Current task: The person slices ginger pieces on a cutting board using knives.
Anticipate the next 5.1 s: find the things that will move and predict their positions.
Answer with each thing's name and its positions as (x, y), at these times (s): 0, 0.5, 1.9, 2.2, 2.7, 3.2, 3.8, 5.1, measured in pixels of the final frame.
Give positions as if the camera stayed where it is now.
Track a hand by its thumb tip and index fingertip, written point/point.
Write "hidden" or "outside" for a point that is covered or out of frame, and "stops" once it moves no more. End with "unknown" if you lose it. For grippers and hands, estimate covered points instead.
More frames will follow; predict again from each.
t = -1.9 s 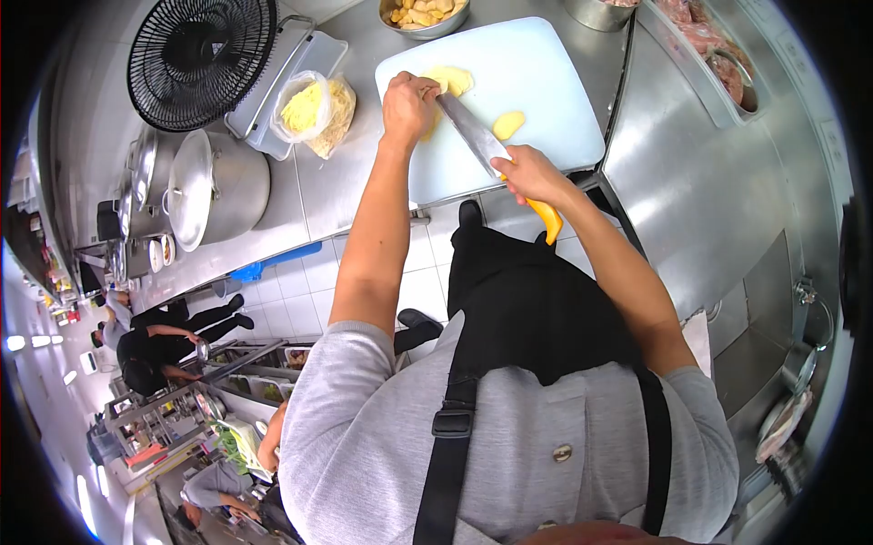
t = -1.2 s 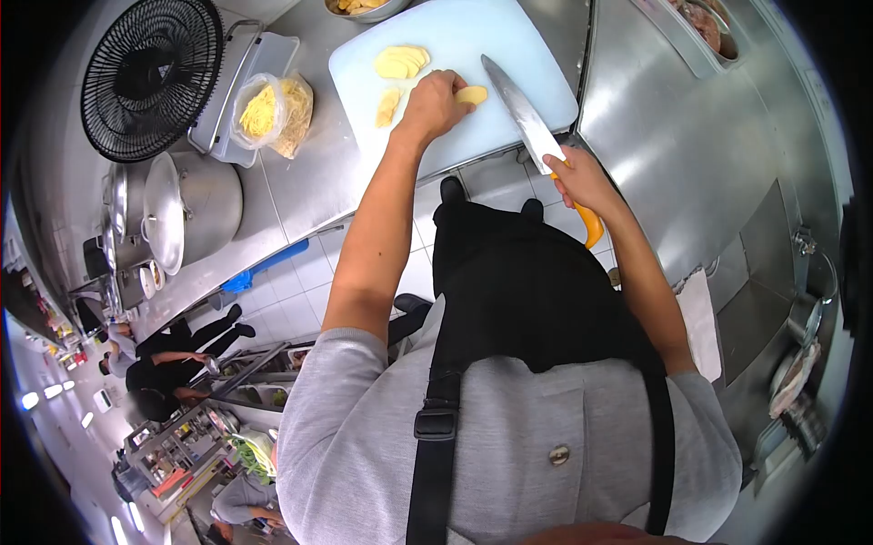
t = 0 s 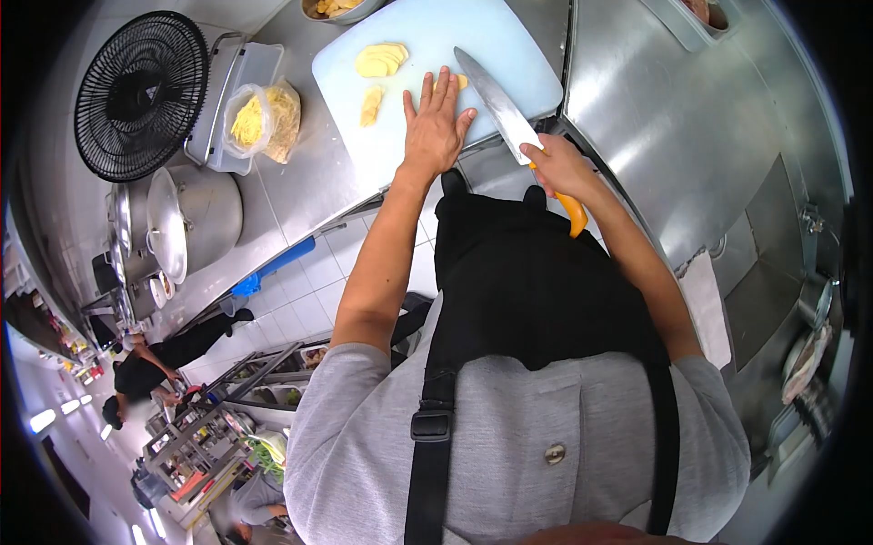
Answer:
orange-handled chef's knife: (517, 132) (514, 134) (509, 143) (506, 142) (503, 142) (499, 143) (491, 149) (536, 130)
thin ginger slice: hidden hidden hidden hidden hidden hidden (432, 96) (367, 59)
right hand: (520, 147)/(531, 161) (517, 149)/(524, 163) (512, 155)/(524, 171) (512, 158)/(523, 172) (508, 154)/(517, 169) (506, 157)/(518, 170) (496, 160)/(514, 172) (543, 150)/(556, 166)

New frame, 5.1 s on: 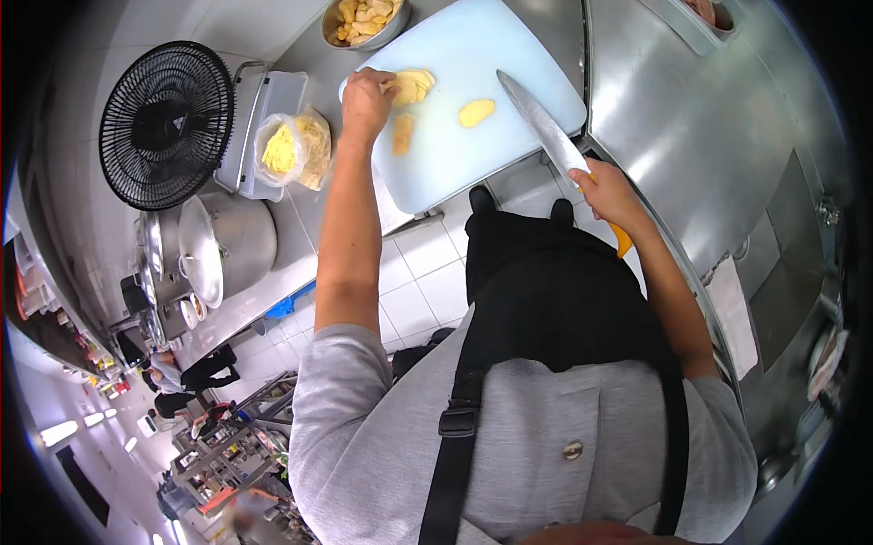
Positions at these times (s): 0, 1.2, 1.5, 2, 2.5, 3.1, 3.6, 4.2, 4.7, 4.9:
orange-handled chef's knife: (563, 151) (558, 159) (560, 156) (568, 155) (561, 155) (551, 155) (549, 154) (545, 155) stops
left hand: (392, 88)/(390, 81) (476, 120)/(482, 104) (478, 109)/(460, 99) (488, 121)/(482, 98) (470, 125)/(479, 104) (469, 119)/(474, 98) (470, 118)/(474, 98) (470, 120)/(475, 99) (476, 128)/(477, 102) (479, 130)/(477, 101)
right hand: (572, 171)/(584, 185) (561, 172)/(572, 187) (564, 171)/(579, 187) (570, 168)/(583, 185) (564, 165)/(577, 181) (552, 163)/(563, 178) (551, 163)/(563, 177) (547, 167)/(561, 181) stops

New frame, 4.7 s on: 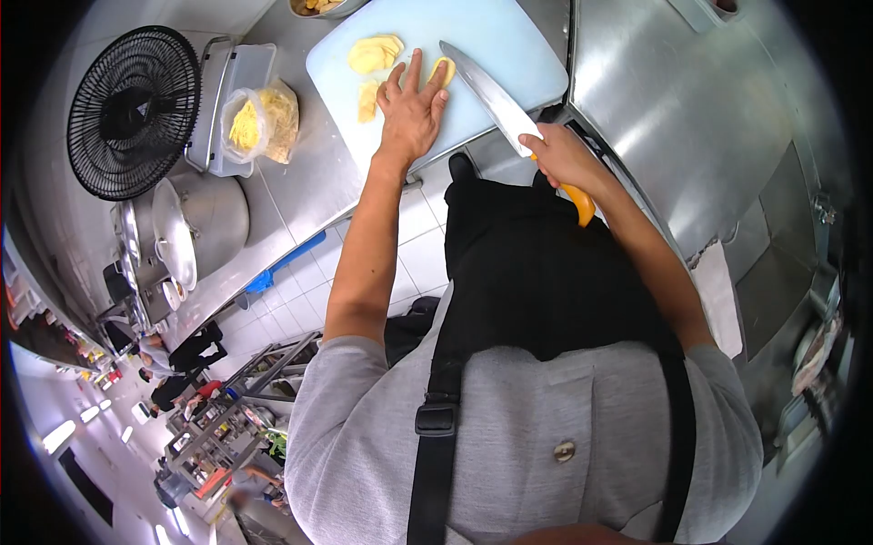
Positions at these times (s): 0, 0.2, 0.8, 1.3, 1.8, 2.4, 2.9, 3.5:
orange-handled chef's knife: (517, 125) (514, 124) (515, 129) (517, 129) (532, 120) (546, 117) (542, 122) (535, 120)
oval peeled ginger piece: (442, 72) (441, 72) (442, 72) (441, 72) (457, 58) stops
left hand: (446, 94)/(448, 67) (449, 96)/(448, 66) (452, 97)/(443, 64) (448, 111)/(433, 77) (454, 107)/(436, 74) (475, 96)/(453, 68) (474, 90)/(458, 59) (473, 91)/(459, 59)
right hand: (519, 133)/(536, 151) (519, 135)/(534, 153) (517, 139)/(531, 155) (521, 139)/(535, 156) (537, 132)/(549, 151) (553, 131)/(562, 148) (546, 135)/(561, 154) (537, 132)/(550, 149)

